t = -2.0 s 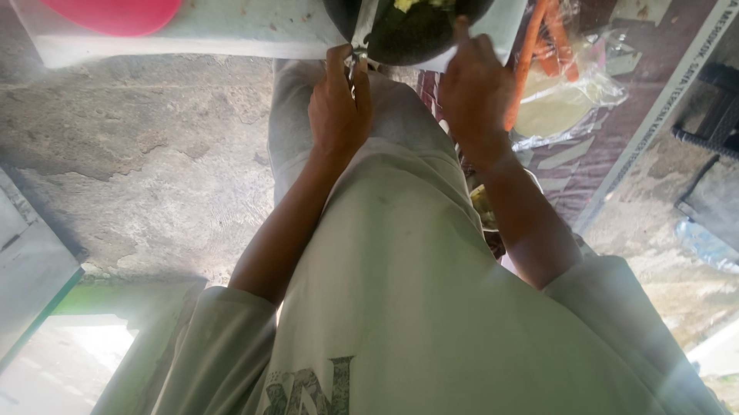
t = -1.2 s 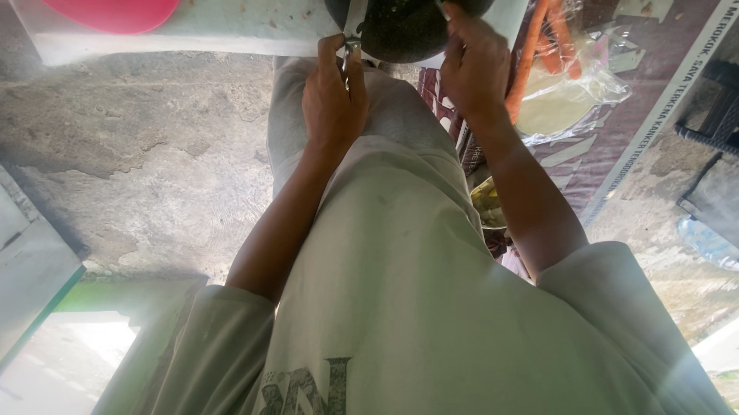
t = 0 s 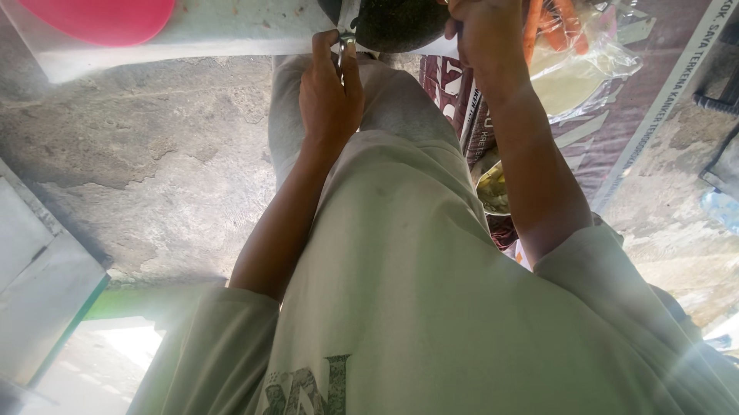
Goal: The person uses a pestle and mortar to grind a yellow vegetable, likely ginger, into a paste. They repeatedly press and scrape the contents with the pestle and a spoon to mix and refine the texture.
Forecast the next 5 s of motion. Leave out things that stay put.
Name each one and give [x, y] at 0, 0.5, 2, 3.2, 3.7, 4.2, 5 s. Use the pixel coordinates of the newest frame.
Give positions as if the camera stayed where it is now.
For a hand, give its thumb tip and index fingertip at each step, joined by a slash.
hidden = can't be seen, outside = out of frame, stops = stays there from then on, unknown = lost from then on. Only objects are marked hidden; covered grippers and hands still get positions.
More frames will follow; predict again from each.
metal knife: [345, 29] [351, 28] [371, 54] [366, 40] [376, 48] [364, 43] [354, 35]
metal spoon: hidden outside [455, 9] [470, 14] [470, 13] [469, 11] [479, 9]
left hand: [348, 50]/[336, 37] [352, 50]/[342, 38] [360, 84]/[355, 71] [362, 57]/[353, 33] [370, 74]/[361, 62] [359, 69]/[351, 52] [355, 56]/[346, 42]
right hand: [458, 5]/[454, 13] [453, 12]/outside [446, 2]/[432, 21] [458, 4]/[450, 29] [461, 2]/[448, 24] [462, 5]/[447, 18] outside/[463, 35]

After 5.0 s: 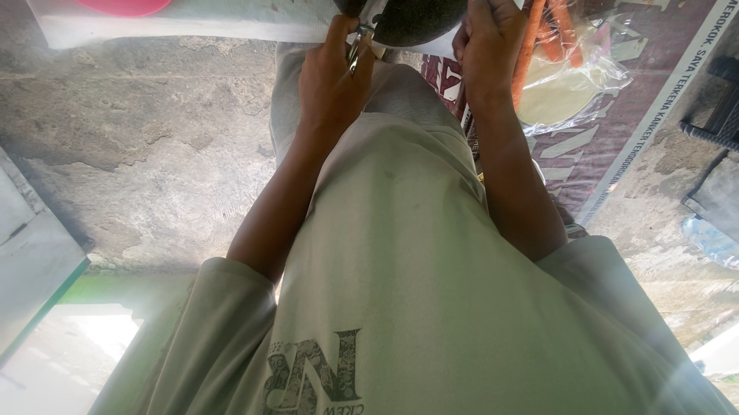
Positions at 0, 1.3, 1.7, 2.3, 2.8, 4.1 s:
metal knife: [366, 23] [351, 25] outside outside outside outside
metal spoon: [490, 8] [505, 1] outside outside outside [410, 14]
left hand: [366, 43]/[357, 29] [324, 46]/[322, 32] outside outside outside [375, 42]/outside
right hand: outside/[473, 32] [508, 2]/outside [496, 12]/outside [484, 32]/[495, 9] [476, 37]/[479, 18] [414, 46]/[413, 31]

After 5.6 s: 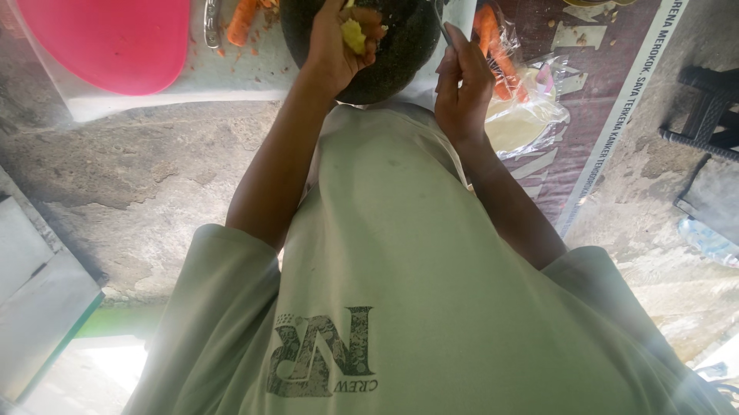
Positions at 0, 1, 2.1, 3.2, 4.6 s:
metal spoon: [443, 28] [433, 23] [428, 21] stops
lump of mashed yellow vegetable: [353, 36] [360, 32] [347, 33] [348, 30] [353, 20]
left hand: outside/[361, 23] outside/[363, 25] outside/[347, 31] [349, 1]/[358, 26] [349, 7]/[363, 6]
right hand: [451, 54]/[446, 26] [439, 40]/[429, 23] [437, 36]/[425, 24] [435, 34]/[423, 24] [429, 34]/[418, 22]

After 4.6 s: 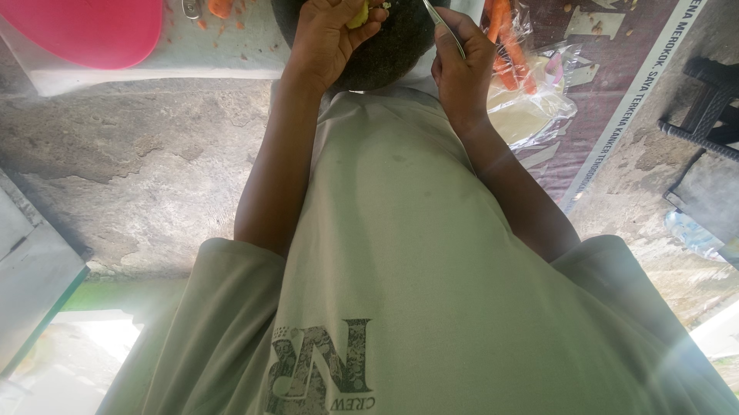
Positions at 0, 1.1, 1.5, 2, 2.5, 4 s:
metal spoon: [435, 15] [416, 18] [409, 20] [400, 29] [398, 19] [367, 55]
lump of mashed yellow vegetable: [358, 15] hidden hidden hidden [296, 21] [313, 13]
left hand: outside [298, 4]/[305, 33] [305, 9]/[314, 32] outside/[314, 21] outside/[309, 7] outside

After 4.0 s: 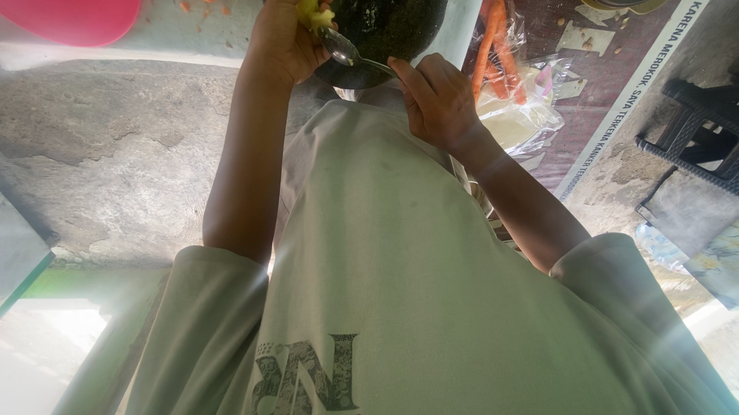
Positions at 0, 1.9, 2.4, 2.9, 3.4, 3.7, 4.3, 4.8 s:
metal spoon: [364, 61] [439, 37] [435, 36] [406, 39] [386, 32] [378, 30] [362, 27] [435, 11]
lump of mashed yellow vegetable: [313, 14] hidden hidden [283, 41] [272, 25] [272, 38] [253, 32] [278, 34]
left hand: outside outside/[323, 17] unknown
right hand: [403, 80]/[395, 59] [466, 63]/[449, 64] [441, 55]/[437, 36] [416, 52]/[412, 31] [408, 54]/[401, 30] [430, 32]/[422, 20] [385, 41]/[377, 25] [449, 40]/[443, 11]

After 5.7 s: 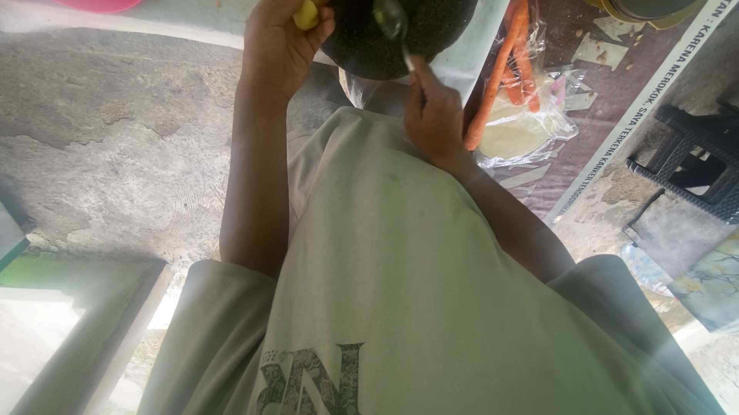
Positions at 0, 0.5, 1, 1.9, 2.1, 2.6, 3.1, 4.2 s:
metal spoon: [403, 44] [430, 21] [436, 34] [437, 36] [443, 35] [452, 50] [446, 57] [439, 62]
lump of mashed yellow vegetable: [306, 15] [302, 22] [365, 17] outside outside [353, 8] [359, 7] [345, 31]
left hand: outside outside/[306, 9] outside [398, 4]/outside outside outside outside [364, 25]/outside
right hand: [417, 77]/[415, 58] [433, 60]/[433, 34] [451, 62]/[443, 44] [448, 65]/[445, 46] [454, 68]/[450, 49] [457, 69]/[450, 59] [453, 73]/[447, 61] [441, 82]/[438, 70]

